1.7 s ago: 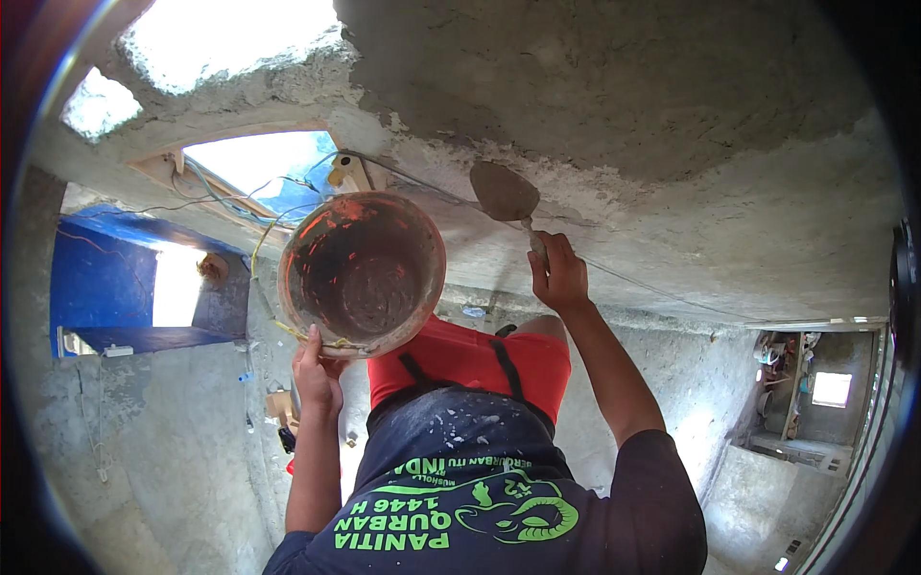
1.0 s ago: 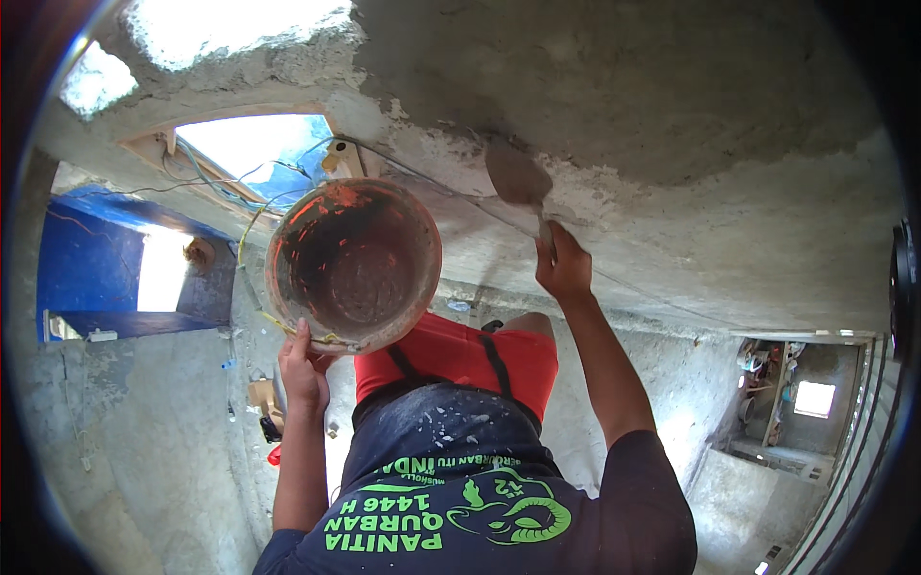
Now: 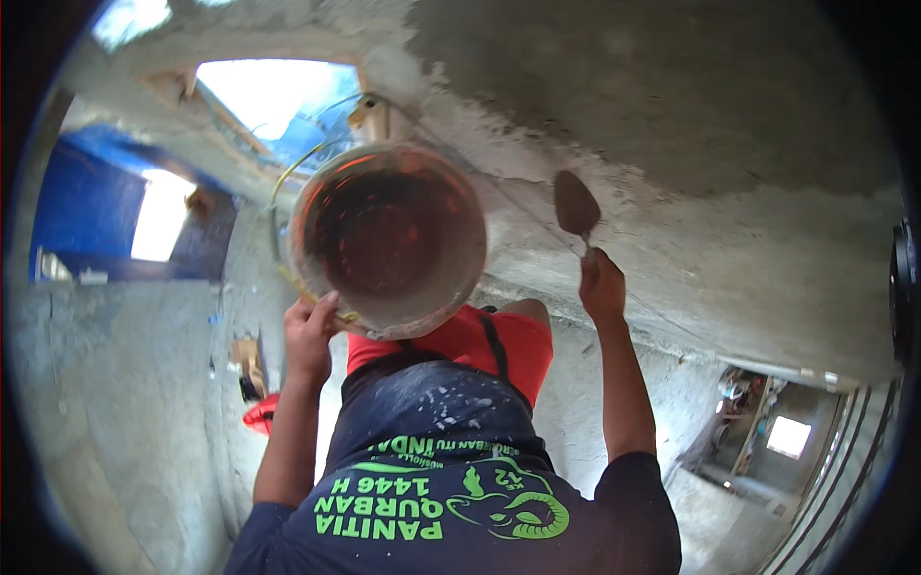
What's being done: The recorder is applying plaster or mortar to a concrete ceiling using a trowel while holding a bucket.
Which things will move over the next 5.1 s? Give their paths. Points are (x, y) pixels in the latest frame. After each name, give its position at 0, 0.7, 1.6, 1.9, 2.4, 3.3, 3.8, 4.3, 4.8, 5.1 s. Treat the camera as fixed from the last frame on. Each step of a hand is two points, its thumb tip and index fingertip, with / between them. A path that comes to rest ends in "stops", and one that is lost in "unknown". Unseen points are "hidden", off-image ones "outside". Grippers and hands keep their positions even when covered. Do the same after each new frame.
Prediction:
mortar-stained orange bucket: (389, 241) (423, 252) (431, 260) (468, 264) (471, 271) (458, 261) (407, 249) (362, 253) (378, 252) (376, 260)
metal masonry trowel: (580, 220) (444, 267) (471, 286) (477, 305) (486, 331) (473, 312) (523, 199) (546, 167) (536, 151) (525, 189)
left hand: (327, 293)/(333, 300) (357, 298)/(364, 293) (369, 309)/(371, 308) (420, 304)/(418, 300) (411, 305)/(413, 301) (396, 310)/(398, 306) (336, 301)/(341, 301) (300, 320)/(306, 312) (309, 310)/(315, 299) (311, 317)/(317, 310)
right hand: (585, 260)/(590, 251) (480, 283)/(464, 288) (512, 306)/(512, 301) (526, 304)/(528, 301) (507, 329)/(507, 342) (515, 334)/(481, 348) (538, 271)/(550, 240) (546, 219)/(558, 199) (544, 206)/(553, 185) (545, 231)/(548, 212)

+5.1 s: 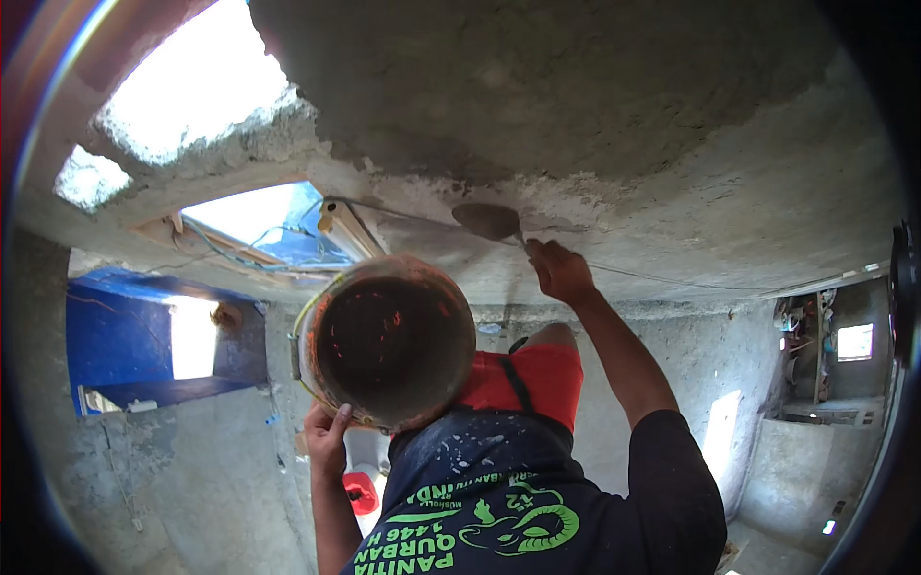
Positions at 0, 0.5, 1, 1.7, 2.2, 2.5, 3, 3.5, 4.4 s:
mortar-stained orange bucket: (387, 342) (394, 341) (399, 336) (411, 326) (418, 327) (414, 327) (440, 325) (437, 329) (420, 324)
metal masonry trowel: (502, 227) (557, 242) (516, 197) (543, 307) (434, 333) (419, 370) (462, 335) (431, 352) (487, 334)
left hand: (346, 408)/(350, 399) (352, 404)/(358, 402) (357, 396)/(363, 395) (361, 377)/(366, 373) (366, 376)/(371, 371) (368, 383)/(372, 379) (396, 373)/(398, 368) (395, 373)/(399, 367) (374, 375)/(378, 372)
right hand: (535, 259)/(530, 240) (573, 280)/(574, 261) (541, 242)/(542, 222) (555, 354)/(556, 342) (461, 356)/(463, 344) (442, 370)/(440, 364) (485, 330)/(478, 322) (438, 339)/(450, 342) (535, 353)/(500, 367)

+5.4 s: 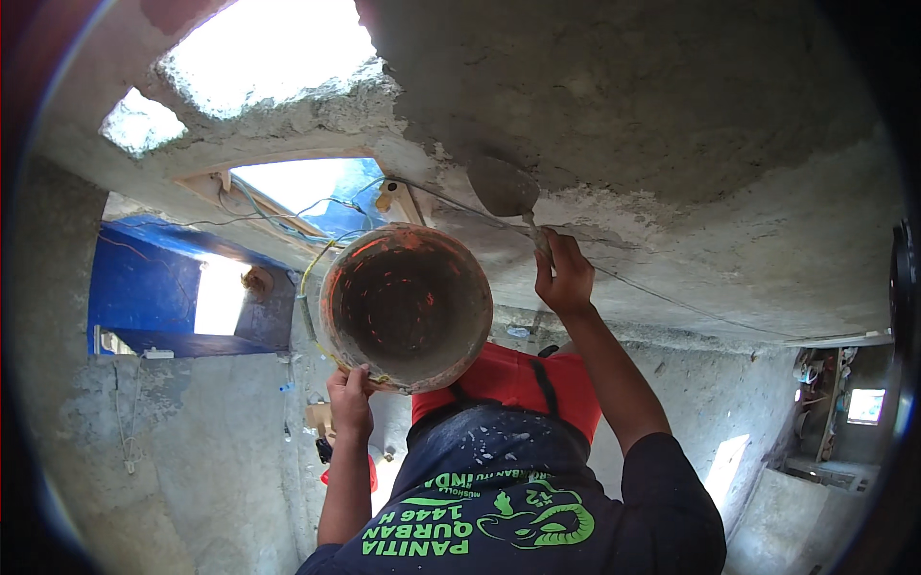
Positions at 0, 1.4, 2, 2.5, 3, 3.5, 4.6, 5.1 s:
mortar-stained orange bucket: (406, 308) (429, 312) (436, 314) (444, 314) (446, 313) (463, 318) (459, 318) (448, 314)
metal masonry trowel: (514, 200) (577, 204) (549, 174) (541, 168) (582, 235) (495, 312) (447, 341) (513, 324)
left hand: (363, 367)/(370, 361) (384, 368)/(390, 365) (389, 369)/(395, 364) (394, 367)/(401, 360) (397, 363)/(400, 362) (425, 367)/(430, 362) (414, 379)/(416, 376) (400, 366)/(404, 367)
right hand: (543, 250)/(547, 228) (595, 254)/(600, 231) (574, 235)/(576, 213) (569, 230)/(571, 209) (603, 293)/(605, 275) (515, 337)/(514, 322) (481, 340)/(470, 357) (560, 367)/(526, 362)

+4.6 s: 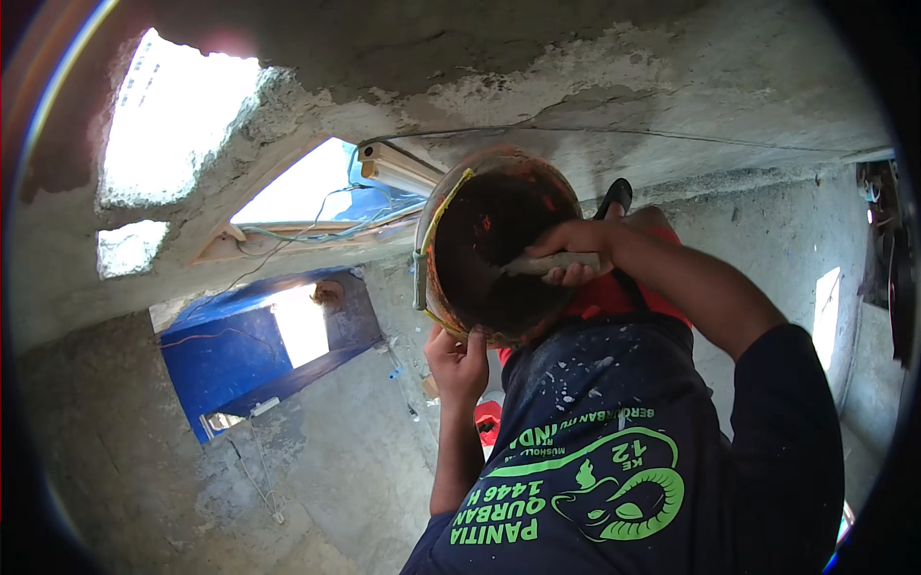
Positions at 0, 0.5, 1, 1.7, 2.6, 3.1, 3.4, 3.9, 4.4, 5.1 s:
mortar-stained orange bucket: (497, 244) (485, 244) (476, 246) (478, 242) (485, 251) (483, 252) (475, 243) (479, 244) stops
metal masonry trowel: (497, 272) (548, 228) (544, 108) (528, 70) (583, 94) (530, 117) (511, 64) (612, 194) (588, 185) (551, 80)
left hand: (477, 326)/(479, 322) (461, 318)/(465, 316) (452, 317)/(455, 313) (455, 315)/(459, 311) (462, 321)/(465, 316) (455, 319)/(455, 311) (448, 316)/(449, 308) (450, 313)/(452, 302) (452, 304)/(458, 297) (453, 312)/(455, 302)
right hand: (530, 256)/(528, 278) (619, 255)/(580, 263) (589, 155)/(584, 132) (574, 123)/(571, 99) (615, 136)/(615, 113) (574, 137)/(569, 120) (554, 108)/(550, 88) (630, 229)/(635, 214) (614, 228)/(620, 215) (611, 114)/(597, 92)

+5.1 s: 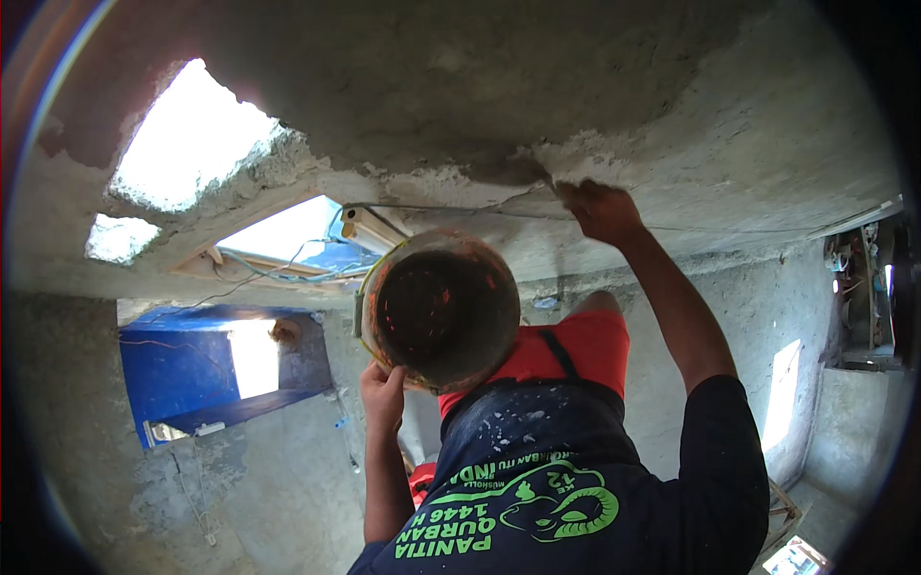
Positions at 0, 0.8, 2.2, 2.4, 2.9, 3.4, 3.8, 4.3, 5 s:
mortar-stained orange bucket: (439, 310) (436, 309) (471, 299) (474, 299) (471, 305) (466, 310) (465, 309) (449, 315) (469, 321)
metal masonry trowel: (521, 171) (525, 174) (538, 326) (541, 292) (514, 306) (487, 320) (472, 328) (454, 337) (494, 328)
left hand: (403, 369)/(406, 361) (400, 368)/(402, 361) (445, 343)/(446, 330) (447, 344)/(448, 335) (442, 354)/(444, 343) (431, 363)/(433, 359) (427, 365)/(430, 359) (417, 381)/(418, 377) (421, 383)/(424, 389)
right hand: (569, 207)/(560, 186) (575, 219)/(569, 196) (573, 335)/(567, 327) (565, 316)/(553, 295) (526, 317)/(526, 308) (507, 312)/(514, 322) (486, 323)/(499, 327) (464, 324)/(464, 347) (532, 332)/(505, 351)

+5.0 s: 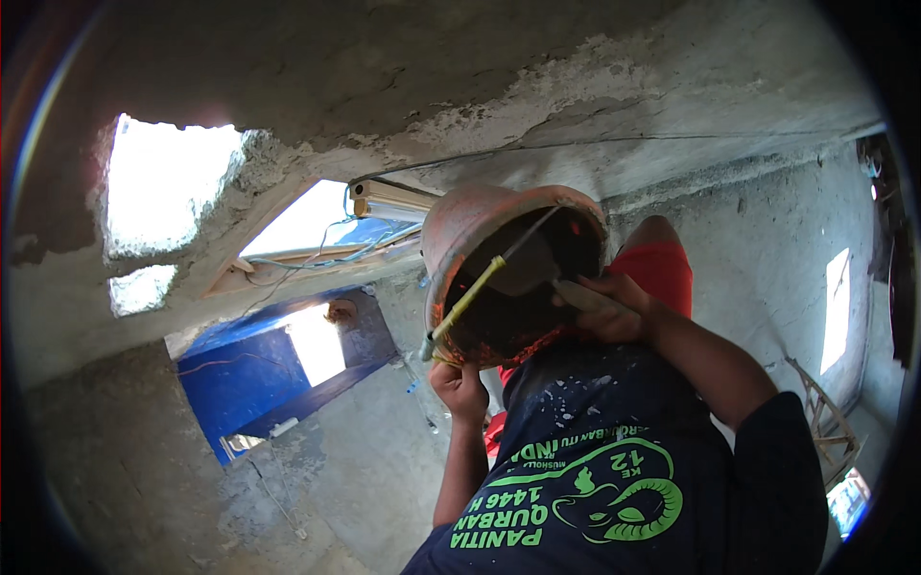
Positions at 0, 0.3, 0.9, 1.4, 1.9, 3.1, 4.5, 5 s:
mortar-stained orange bucket: (512, 273) (488, 265) (455, 277) (454, 283) (467, 274) (474, 277) (489, 257) (484, 264)
metal masonry trowel: (540, 277) (577, 266) (507, 155) (510, 127) (497, 126) (497, 138) (603, 199) (547, 258)
left hand: (473, 350)/(477, 355) (459, 344)/(465, 341) (449, 357)/(451, 361) (449, 360)/(448, 363) (455, 357)/(455, 352) (461, 351)/(461, 359) (464, 319)/(464, 309) (433, 309)/(439, 296)
right hand: (583, 275)/(556, 302) (630, 267)/(607, 302) (562, 204)/(550, 177) (550, 167)/(540, 144) (548, 159)/(537, 136) (545, 166)/(533, 145) (621, 249)/(635, 224) (595, 282)/(593, 266)

